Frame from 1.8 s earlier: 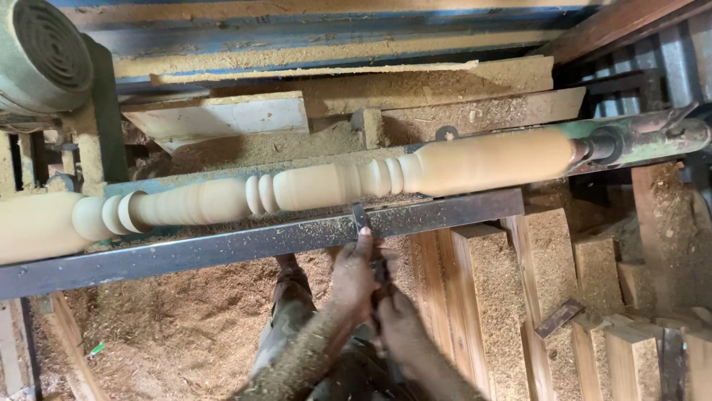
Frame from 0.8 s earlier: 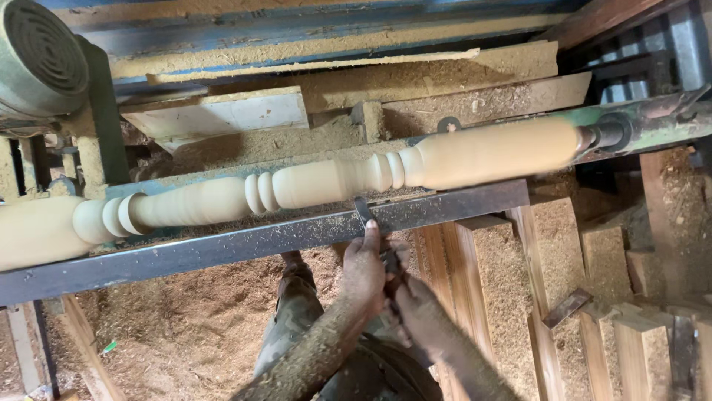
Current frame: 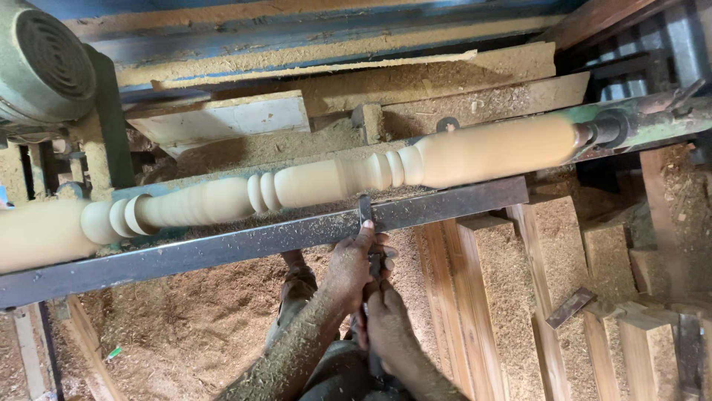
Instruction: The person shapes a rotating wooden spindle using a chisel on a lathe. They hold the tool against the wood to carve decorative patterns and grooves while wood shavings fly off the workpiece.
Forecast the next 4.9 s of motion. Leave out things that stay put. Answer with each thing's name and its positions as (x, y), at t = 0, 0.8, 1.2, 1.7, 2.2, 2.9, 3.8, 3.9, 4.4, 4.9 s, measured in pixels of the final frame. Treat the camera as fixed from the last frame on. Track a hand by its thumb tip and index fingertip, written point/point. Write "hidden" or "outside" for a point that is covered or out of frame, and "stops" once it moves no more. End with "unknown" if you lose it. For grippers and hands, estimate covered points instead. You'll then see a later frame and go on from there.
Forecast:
narrow turning chisel: (374, 271) (359, 275) (363, 269) (378, 269) (338, 281) (358, 275) (371, 271) (383, 266) stops
left hand: (364, 226)/(383, 243) (345, 230)/(368, 243) (338, 230)/(365, 236) (350, 226)/(377, 236) (343, 237)/(364, 254) (357, 230)/(378, 247) (358, 226)/(377, 242) (361, 223)/(383, 237) (360, 223)/(380, 241) (364, 223)/(385, 234)
right hand: (373, 286)/(360, 303) (360, 285)/(344, 307) (365, 285)/(356, 303) (385, 275)/(376, 304) (330, 285)/(311, 301) (356, 290)/(342, 306) (371, 279)/(356, 306) (382, 275)/(373, 303) (385, 278)/(376, 295) (386, 281)/(376, 304)

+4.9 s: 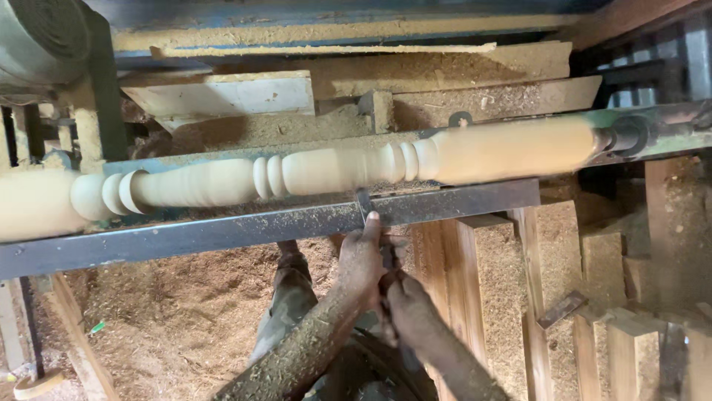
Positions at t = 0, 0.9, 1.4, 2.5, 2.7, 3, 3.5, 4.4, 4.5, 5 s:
narrow turning chisel: (388, 263) (391, 260) (380, 256) (388, 248) (385, 246) (380, 252) (379, 251) (384, 249) (385, 247) (392, 244)
left hand: (370, 217)/(390, 230) (373, 220)/(394, 227) (365, 214)/(389, 228) (370, 209)/(394, 220) (368, 206)/(393, 221) (379, 212)/(396, 231) stops
right hand: (389, 279)/(378, 301) (393, 274)/(383, 285) (380, 263)/(362, 279) (391, 256)/(379, 280) (389, 258)/(375, 277) (376, 265)/(359, 285) (371, 269)/(354, 274) (379, 271)/(363, 273) (381, 267)/(366, 271) (391, 259)/(375, 272)

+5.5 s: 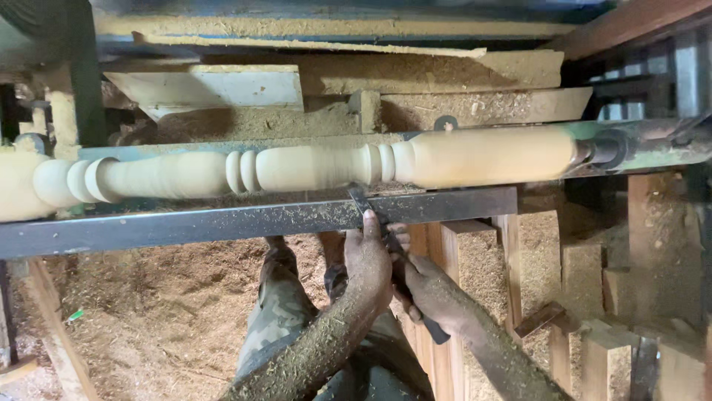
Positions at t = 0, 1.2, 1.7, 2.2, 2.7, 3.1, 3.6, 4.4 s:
narrow turning chisel: (395, 254) (353, 273) (324, 275) (357, 272) (348, 271) (343, 269) (364, 259) (381, 256)
left hand: (367, 215)/(382, 221) (336, 221)/(359, 235) (324, 225)/(345, 241) (339, 219)/(358, 231) (332, 224)/(352, 235) (336, 221)/(354, 239) (342, 211)/(361, 221) (352, 208)/(372, 222)
right hand: (401, 257)/(391, 275) (356, 271)/(346, 297) (320, 281)/(302, 290) (358, 269)/(343, 296) (351, 277)/(334, 295) (346, 279)/(329, 295) (366, 260)/(359, 287) (379, 257)/(375, 282)

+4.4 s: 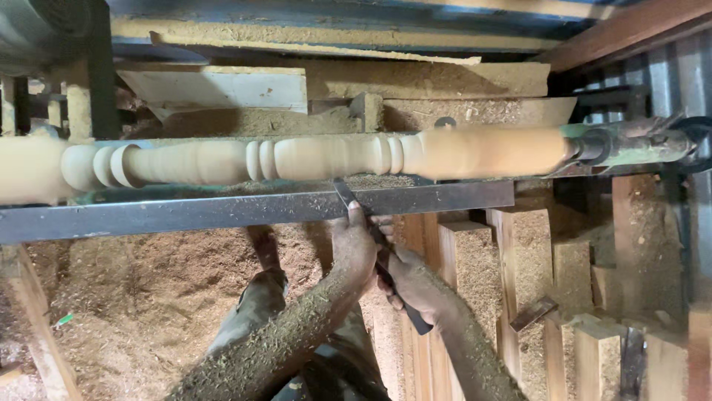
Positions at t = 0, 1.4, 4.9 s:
narrow turning chisel: (382, 251) (352, 257) hidden
left hand: (353, 205)/(372, 219) (350, 209)/(362, 227) (373, 344)/(361, 328)
right hand: (381, 251)/(377, 275) (351, 259)/(337, 282) unknown

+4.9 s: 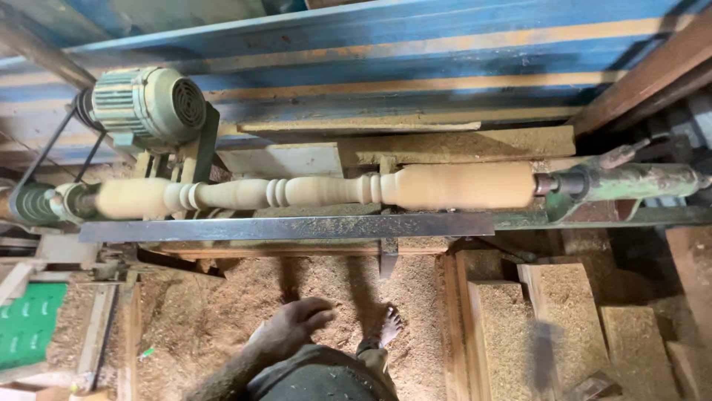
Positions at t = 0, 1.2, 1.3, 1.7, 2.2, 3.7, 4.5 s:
wide flat chisel: hidden (268, 230) (277, 231) (274, 215) (276, 212) (287, 215) (301, 222)
left hand: (327, 315)/(328, 310) (270, 227)/(288, 238) (275, 223)/(291, 236) (276, 215)/(292, 232) (277, 212)/(290, 230) (287, 216)/(300, 232) (297, 222)/(313, 238)

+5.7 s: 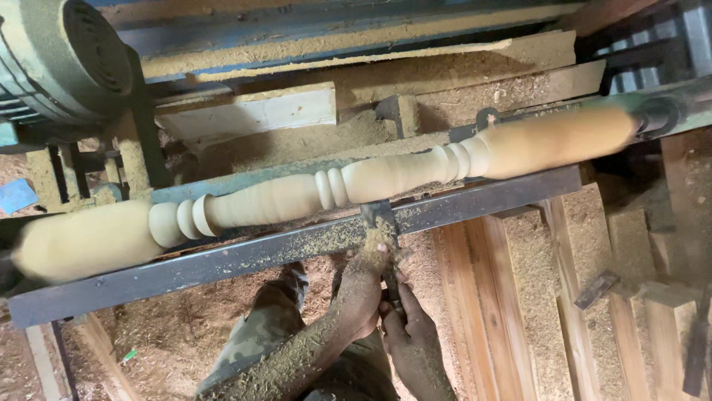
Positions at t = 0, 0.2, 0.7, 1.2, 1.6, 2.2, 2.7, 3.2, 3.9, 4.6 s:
wide flat chisel: (384, 248) (381, 248) (371, 246) (367, 248) (366, 249) (395, 246) (408, 243) (409, 242) (396, 248) (401, 245)
left hand: (379, 247)/(396, 253) (376, 246)/(392, 252) (368, 245)/(385, 252) (364, 253)/(379, 258) (360, 246)/(374, 253) (391, 238)/(406, 251) (404, 237)/(417, 251) (407, 236)/(421, 241) (396, 250)/(412, 253) (401, 254)/(411, 251)
right hand: (387, 310)/(402, 274) (382, 311)/(394, 277) (365, 308)/(382, 274) (356, 311)/(370, 279) (352, 310)/(364, 283) (394, 303)/(406, 283) (423, 303)/(430, 271) (418, 295)/(429, 264) (406, 304)/(417, 274) (414, 298)/(423, 274)

